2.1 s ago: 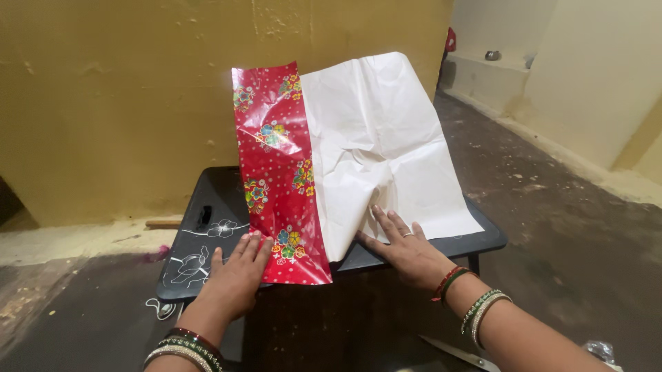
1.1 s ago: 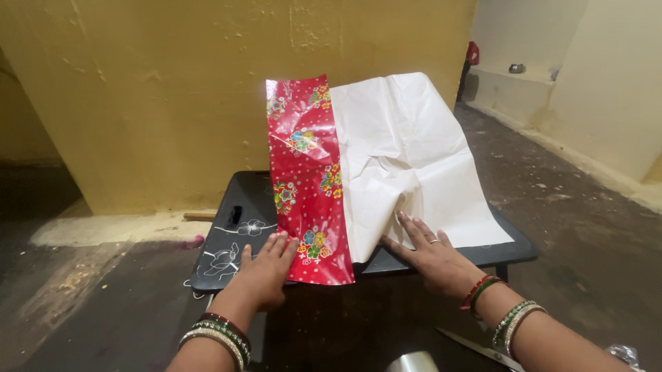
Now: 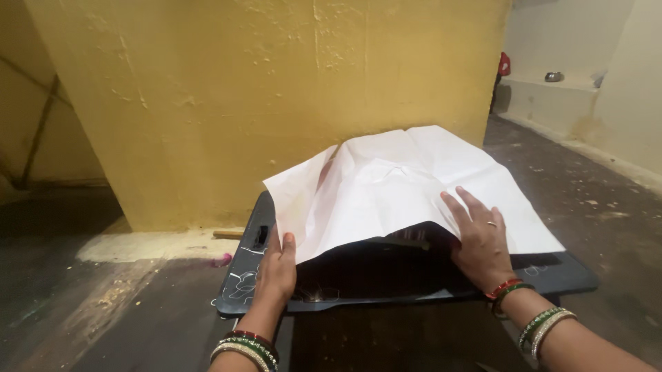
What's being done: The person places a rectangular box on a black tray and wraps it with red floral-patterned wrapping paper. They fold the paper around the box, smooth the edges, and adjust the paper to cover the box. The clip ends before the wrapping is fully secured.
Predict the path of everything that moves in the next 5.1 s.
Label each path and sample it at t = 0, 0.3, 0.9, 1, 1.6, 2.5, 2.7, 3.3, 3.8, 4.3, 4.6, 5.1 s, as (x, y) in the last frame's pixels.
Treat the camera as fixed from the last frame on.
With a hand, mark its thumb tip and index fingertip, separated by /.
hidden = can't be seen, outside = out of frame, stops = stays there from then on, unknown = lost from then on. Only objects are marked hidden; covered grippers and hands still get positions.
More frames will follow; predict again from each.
red floral wrapping paper with white back: (401, 191) (390, 187) (394, 192) (393, 191) (416, 185) (412, 188) (410, 189) (408, 190) (426, 176) (420, 175) (421, 169) (395, 160)
maroon and green cardboard box: (398, 238) (398, 238) (398, 238) (398, 238) (398, 238) (398, 238) (398, 238) (398, 238) (398, 238) (398, 238) (398, 238) (417, 220)
left hand: (289, 234)/(276, 220) (273, 224)/(268, 224) (264, 219)/(280, 247) (265, 221)/(283, 250) (331, 224)/(322, 192) (350, 232)/(334, 206) (348, 231)/(330, 207) (341, 225)/(324, 212) (339, 227)/(357, 206) (340, 233)/(350, 233) (359, 239)/(345, 216) (347, 219)/(339, 206)
right hand: (457, 239)/(447, 194) (461, 233)/(449, 196) (439, 234)/(420, 216) (444, 229)/(418, 217) (439, 222)/(418, 203) (428, 228)/(428, 226) (423, 234)/(420, 235) (420, 244)/(410, 240) (416, 230)/(417, 203) (418, 228)/(422, 202) (421, 226)/(426, 201) (427, 223)/(430, 196)

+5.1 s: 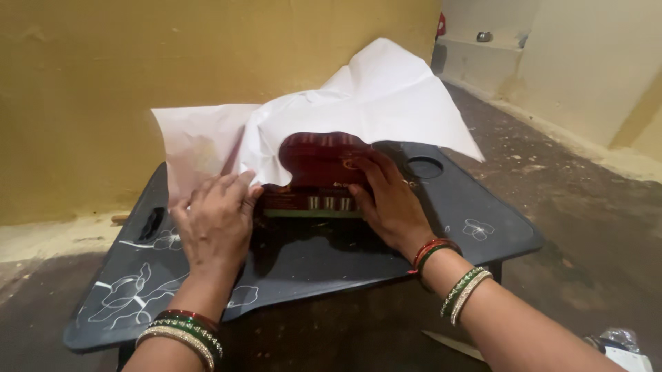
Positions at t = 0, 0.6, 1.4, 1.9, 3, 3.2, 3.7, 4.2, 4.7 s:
red floral wrapping paper with white back: (316, 116) (270, 118) (265, 120) (277, 115) (335, 141) (333, 140) (325, 135) (331, 140) (335, 145)
maroon and green cardboard box: (316, 181) (317, 175) (321, 179) (316, 178) (312, 196) (314, 196) (322, 192) (326, 197) (322, 201)
left hand: (259, 190)/(249, 174) (253, 172)/(250, 177) (274, 184)/(260, 178) (282, 190)/(257, 193) (284, 202)/(257, 194) (285, 202)/(258, 201) (299, 199)/(259, 195) (300, 202)/(264, 203) (295, 203)/(260, 201)
right hand: (354, 189)/(357, 158) (353, 188)/(365, 155) (353, 192)/(376, 150) (352, 190)/(373, 150) (353, 194)/(367, 161) (354, 195)/(371, 159) (362, 193)/(377, 160) (371, 185)/(385, 163) (374, 181)/(376, 175)

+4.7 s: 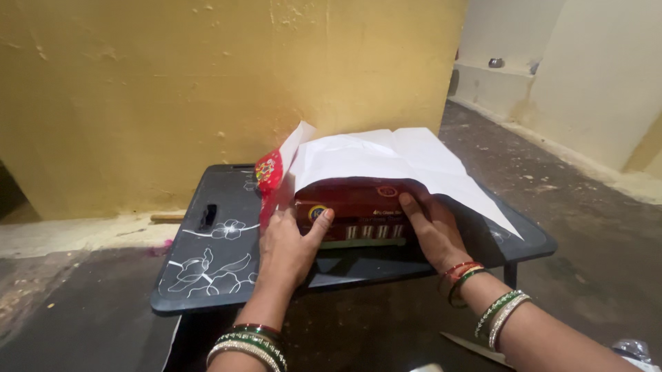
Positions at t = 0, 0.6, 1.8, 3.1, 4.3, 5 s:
red floral wrapping paper with white back: (367, 161) (365, 159) (372, 159) (362, 154) (326, 140) (320, 138)
maroon and green cardboard box: (356, 212) (354, 211) (342, 205) (372, 203) (417, 175) (440, 136)
left hand: (331, 213)/(296, 211) (328, 212)/(292, 206) (314, 205)/(292, 204) (300, 196)/(294, 182) (307, 202)/(301, 181) (312, 204)/(306, 184)
right hand: (403, 195)/(402, 189) (401, 193)/(401, 183) (369, 209)/(386, 174) (408, 180)/(407, 168) (486, 139)/(478, 140) (527, 105)/(510, 112)

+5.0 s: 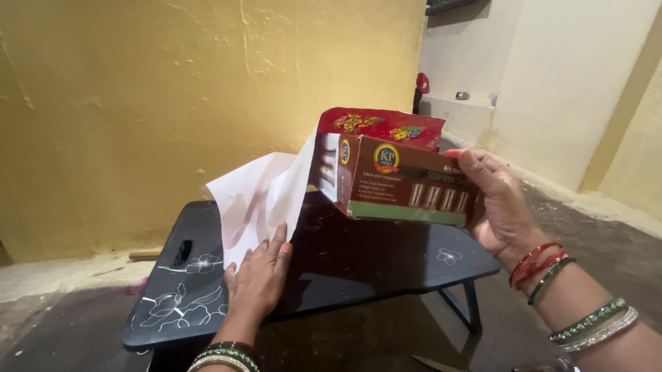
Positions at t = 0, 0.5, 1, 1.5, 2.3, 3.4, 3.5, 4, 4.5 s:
red floral wrapping paper with white back: (295, 181) (298, 179) (305, 171) (307, 160) (307, 172) (342, 212) (343, 212) (343, 214) (329, 215)
maroon and green cardboard box: (398, 180) (410, 161) (433, 123) (443, 94) (465, 65) (497, 30) (489, 40) (444, 95) (411, 147)
left hand: (287, 245)/(283, 224) (292, 247)/(285, 228) (295, 249)/(288, 230) (296, 252)/(289, 231) (304, 259)/(294, 238) (300, 263)/(292, 245) (297, 263)/(286, 239) (296, 257)/(273, 218) (293, 255)/(261, 218)
right hand: (465, 153)/(456, 158) (488, 133)/(468, 141) (518, 99)/(493, 110) (531, 75)/(498, 88) (569, 43)/(526, 58) (620, 8)/(564, 35) (611, 16)/(561, 43) (543, 73)/(514, 88) (485, 127)/(471, 132)

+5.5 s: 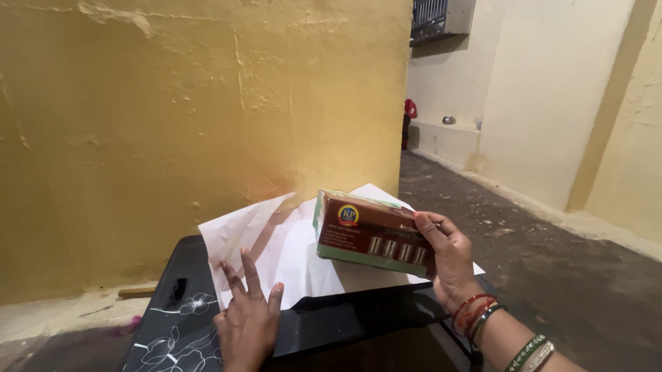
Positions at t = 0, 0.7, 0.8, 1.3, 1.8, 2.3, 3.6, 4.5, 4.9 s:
red floral wrapping paper with white back: (308, 253) (325, 242) (323, 243) (328, 238) (330, 235) (327, 237) (344, 242) (337, 245) (327, 247)
maroon and green cardboard box: (374, 234) (360, 254) (358, 256) (343, 262) (333, 262) (330, 260) (328, 266) (330, 270) (322, 273)
left hand: (277, 283)/(238, 249) (274, 283)/(234, 250) (273, 282)/(233, 250) (272, 282)/(232, 250) (269, 278)/(229, 246) (252, 279)/(207, 248) (232, 286)/(197, 271) (204, 295)/(200, 292) (194, 301)/(187, 298)
right hand: (423, 216)/(417, 217) (400, 238)/(397, 236) (397, 241)/(394, 239) (382, 251)/(379, 246) (374, 254)/(369, 248) (362, 265)/(369, 237) (360, 286)/(375, 238) (361, 290)/(375, 241) (356, 293)/(369, 245)

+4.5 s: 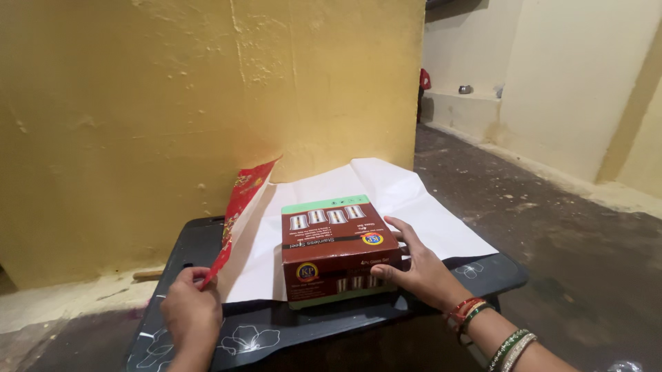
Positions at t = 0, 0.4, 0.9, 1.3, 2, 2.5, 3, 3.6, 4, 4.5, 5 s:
red floral wrapping paper with white back: (346, 222) (336, 225) (323, 222) (299, 214) (307, 229) (317, 226) (318, 223) (324, 218) stops
maroon and green cardboard box: (339, 250) (331, 253) (317, 254) (314, 256) (315, 253) (311, 257) (314, 262) (315, 262) (315, 262) (318, 270) (318, 263)
left hand: (209, 279)/(206, 275) (200, 285)/(193, 282) (182, 291)/(176, 286) (168, 284)/(137, 283) (151, 272)/(121, 227) (201, 288)/(227, 251) (248, 292)/(246, 259) (246, 237)/(253, 230) (253, 239)/(257, 222) (256, 245)/(256, 227) (249, 242)/(258, 237)
right hand: (373, 271)/(387, 217) (368, 274)/(381, 222) (354, 275)/(367, 223) (360, 258)/(362, 226) (367, 253)/(364, 227) (365, 256)/(363, 230) (379, 245)/(361, 236) (387, 220)/(369, 224) (367, 203)/(356, 205) (346, 213)/(344, 205) (364, 216)/(342, 225)

